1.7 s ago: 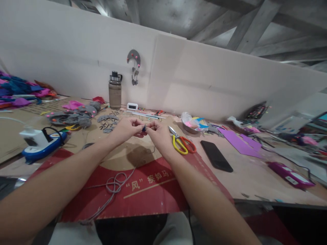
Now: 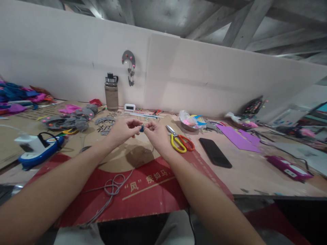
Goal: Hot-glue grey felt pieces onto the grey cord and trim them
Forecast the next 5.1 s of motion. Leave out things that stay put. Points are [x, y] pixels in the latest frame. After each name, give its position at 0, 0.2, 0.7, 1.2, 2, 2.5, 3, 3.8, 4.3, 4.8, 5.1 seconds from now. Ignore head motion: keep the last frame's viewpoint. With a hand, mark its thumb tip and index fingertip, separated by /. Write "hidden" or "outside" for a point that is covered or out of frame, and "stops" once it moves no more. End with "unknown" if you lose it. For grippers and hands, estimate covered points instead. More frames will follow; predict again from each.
small blue craft piece: [142, 129] [143, 128] [140, 126] [139, 124] [125, 111] [122, 108] [128, 115] [129, 116] [129, 116] [130, 116] [126, 114]
grey cord: [117, 184] [117, 183] [117, 183] [117, 182] [127, 165] [126, 168] [120, 178] [118, 179] stops
blue hot glue gun: hidden hidden [159, 124] [159, 124] [159, 124] [159, 124] [159, 124] [159, 124] [159, 124] [158, 116] [158, 112]
left hand: [143, 128]/[144, 125] [142, 129]/[144, 129] [140, 123]/[139, 126] [139, 121]/[138, 124] [124, 109]/[123, 113] [122, 107]/[119, 111] [127, 113]/[125, 117] [128, 113]/[126, 119] [128, 113]/[127, 118] [128, 113]/[128, 117] [125, 112]/[125, 116]
right hand: [145, 128]/[145, 130] [144, 129]/[145, 130] [142, 127]/[143, 124] [143, 124]/[143, 123] [140, 135]/[134, 131] [149, 125]/[144, 124] [156, 121]/[154, 120] [156, 122]/[153, 122] [159, 123]/[159, 121] unknown

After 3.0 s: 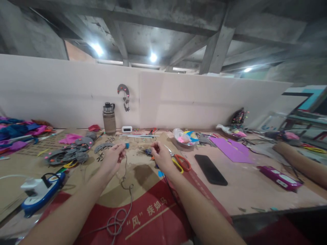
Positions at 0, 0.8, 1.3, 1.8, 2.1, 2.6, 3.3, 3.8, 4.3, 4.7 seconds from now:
blue hot glue gun: [150, 152] [150, 152] [150, 152] [152, 146] [154, 142] [139, 146] [137, 148] [138, 148] [143, 145] [151, 151]

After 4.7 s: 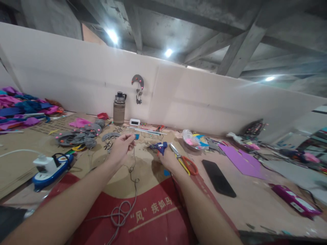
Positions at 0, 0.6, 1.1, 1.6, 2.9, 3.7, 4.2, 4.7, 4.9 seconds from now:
small blue craft piece: [136, 137] [140, 138] [140, 141] [141, 142] [142, 147] [141, 145] [142, 146] [131, 135] [125, 132]
blue hot glue gun: [160, 147] [165, 154] stops
left hand: [136, 136]/[135, 137] [136, 137]/[137, 138] [139, 138]/[138, 140] [141, 140]/[140, 141] [143, 145]/[146, 143] [140, 144]/[142, 145] [144, 145]/[143, 147] [130, 133]/[129, 134] [126, 130]/[123, 131]
right hand: [160, 152]/[161, 152] [137, 141]/[144, 136] [144, 140]/[145, 141] [146, 140]/[146, 139] [146, 145]/[145, 146] [144, 144]/[143, 144] [145, 145]/[143, 145] [142, 145]/[138, 147] [141, 146]/[139, 148]

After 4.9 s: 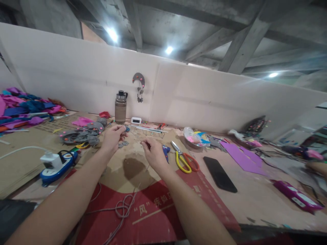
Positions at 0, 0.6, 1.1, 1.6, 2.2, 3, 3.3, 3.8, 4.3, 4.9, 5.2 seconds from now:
small blue craft piece: [127, 129] [123, 126] [133, 131] [130, 132] [135, 134] [135, 134] [135, 134] [134, 133] [135, 134] [134, 132] [137, 133]
grey cord: [127, 202] [127, 201] [128, 198] [131, 191] [129, 200] [128, 201] stops
blue hot glue gun: [166, 150] [166, 150] [161, 148] [160, 131] [153, 141] [151, 141] [150, 141] [150, 141] [150, 141] [158, 141] [167, 150]
left hand: [127, 128]/[125, 129] [122, 124]/[121, 125] [132, 130]/[131, 132] [130, 130]/[129, 132] [135, 132]/[133, 136] [135, 132]/[134, 136] [135, 132]/[134, 136] [134, 131]/[133, 135] [135, 133]/[134, 137] [133, 130]/[132, 132] [135, 134]/[136, 134]
right hand: [143, 143]/[141, 145] [154, 140]/[155, 145] [163, 154]/[163, 153] [157, 141]/[155, 136] [151, 150]/[149, 145] [150, 150]/[148, 144] [150, 151]/[148, 144] [150, 151]/[149, 145] [150, 151]/[148, 145] [158, 148]/[159, 149] [158, 143]/[159, 142]

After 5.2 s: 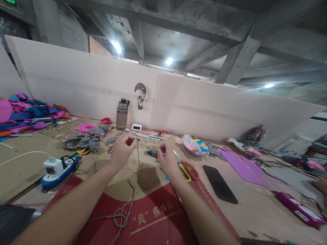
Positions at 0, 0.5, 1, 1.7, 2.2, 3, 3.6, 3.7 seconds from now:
small blue craft piece: [138, 140] [139, 141] [141, 142] [141, 143] [141, 142] [143, 144] [144, 148] [144, 148]
left hand: [137, 140]/[137, 141] [138, 140]/[137, 142] [141, 140]/[140, 140] [141, 141]/[140, 142] [140, 140]/[139, 142] [143, 143]/[141, 144] [144, 146]/[145, 148] [144, 148]/[146, 147]
right hand: [158, 150]/[159, 149] [141, 143]/[143, 142] [141, 145]/[143, 145] [143, 145]/[145, 143] [144, 143]/[144, 146] [146, 142]/[144, 144] [147, 146]/[145, 147] [146, 147]/[145, 148]

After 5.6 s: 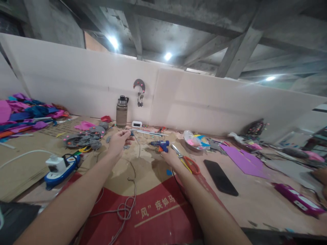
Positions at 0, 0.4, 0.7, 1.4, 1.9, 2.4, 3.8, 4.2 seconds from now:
small blue craft piece: [132, 134] [136, 136] [137, 135] [137, 136] [137, 136] [138, 137] [139, 136] [140, 138]
blue hot glue gun: [162, 145] [158, 139] [156, 140] [153, 143] [153, 143] [153, 144] [165, 153] [165, 153]
left hand: [133, 131]/[131, 133] [136, 134]/[135, 135] [137, 133]/[136, 135] [137, 134]/[137, 136] [137, 134]/[136, 136] [138, 134]/[137, 136] [138, 135]/[138, 136] [141, 136]/[140, 138]
right hand: [163, 151]/[162, 151] [157, 150]/[155, 144] [156, 151]/[153, 147] [153, 152]/[151, 147] [153, 152]/[151, 147] [153, 153]/[151, 147] [142, 137]/[142, 139] [144, 136]/[143, 138]

